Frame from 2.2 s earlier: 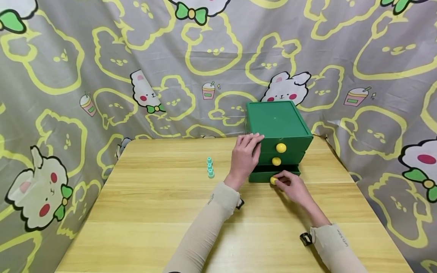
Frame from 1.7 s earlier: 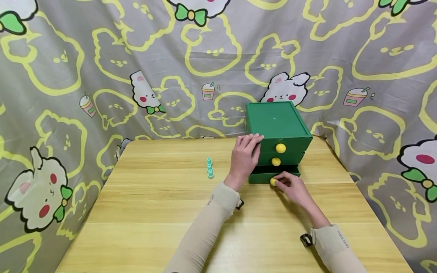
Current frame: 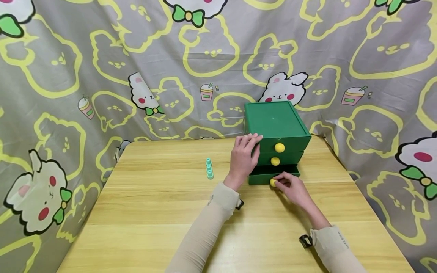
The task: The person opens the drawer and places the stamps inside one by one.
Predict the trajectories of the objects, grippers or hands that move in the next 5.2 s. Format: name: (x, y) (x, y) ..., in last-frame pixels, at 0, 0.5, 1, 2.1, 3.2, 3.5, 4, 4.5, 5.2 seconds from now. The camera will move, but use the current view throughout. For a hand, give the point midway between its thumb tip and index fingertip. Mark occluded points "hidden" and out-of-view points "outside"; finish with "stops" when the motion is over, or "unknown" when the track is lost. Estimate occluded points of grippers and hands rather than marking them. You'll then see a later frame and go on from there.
small teal stamp: (210, 174) (210, 174) (210, 174) (210, 174) (218, 174) (226, 172) (244, 169) (259, 167) (278, 173)
left hand: (262, 140) (262, 140) (257, 144) (211, 171) (219, 173) (228, 171) (246, 169) (262, 167) (281, 173)
right hand: (276, 182) (276, 185) (277, 189) (279, 197) stops

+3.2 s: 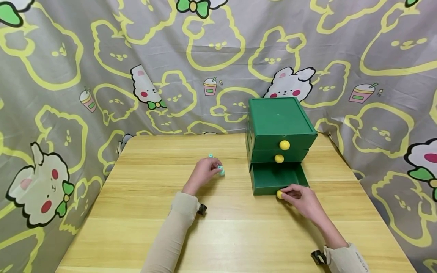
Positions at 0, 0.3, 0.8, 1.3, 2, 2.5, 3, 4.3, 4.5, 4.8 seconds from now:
small teal stamp: (221, 171) (229, 169) (247, 167) (263, 165) (282, 171) (286, 173) (285, 175) (283, 180) stops
left hand: (222, 170) (231, 168) (250, 166) (266, 165) (285, 171) (289, 173) (288, 178) (286, 182) (285, 182) (283, 181)

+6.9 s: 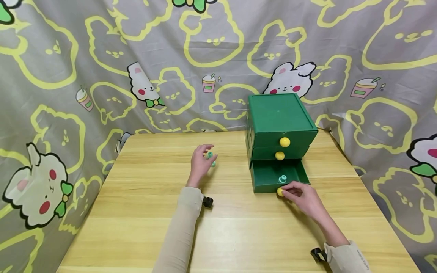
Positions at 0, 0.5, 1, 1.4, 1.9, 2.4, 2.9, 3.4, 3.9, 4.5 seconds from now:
small teal stamp: (213, 164) (213, 163) (212, 162) (212, 161) (216, 161) (224, 162) (234, 165) (244, 169) (253, 173) (266, 176)
left hand: (216, 151) (215, 156) (215, 161) (215, 162) (219, 161) (228, 163) (237, 166) (247, 171) (257, 175) (270, 178)

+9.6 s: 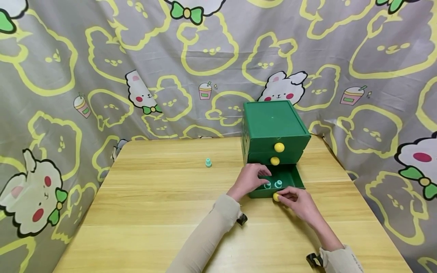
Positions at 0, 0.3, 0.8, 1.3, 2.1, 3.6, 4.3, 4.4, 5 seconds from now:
small teal stamp: (208, 162) (208, 162) (208, 162) (208, 162) hidden (208, 161) (213, 163) (214, 163) (226, 168)
left hand: (271, 180) (269, 178) (267, 177) (265, 174) (228, 155) (210, 162) (215, 165) (217, 165) (229, 170)

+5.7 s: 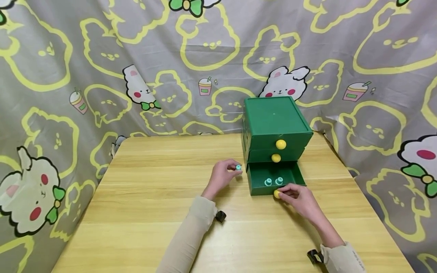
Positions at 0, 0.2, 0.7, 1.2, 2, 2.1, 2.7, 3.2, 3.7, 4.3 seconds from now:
small teal stamp: (238, 168) (242, 170) (248, 174) (259, 175) (262, 177) (263, 178) (266, 179) stops
left hand: (242, 170) (247, 173) (252, 175) (264, 175) (266, 179) (266, 179) (269, 181) stops

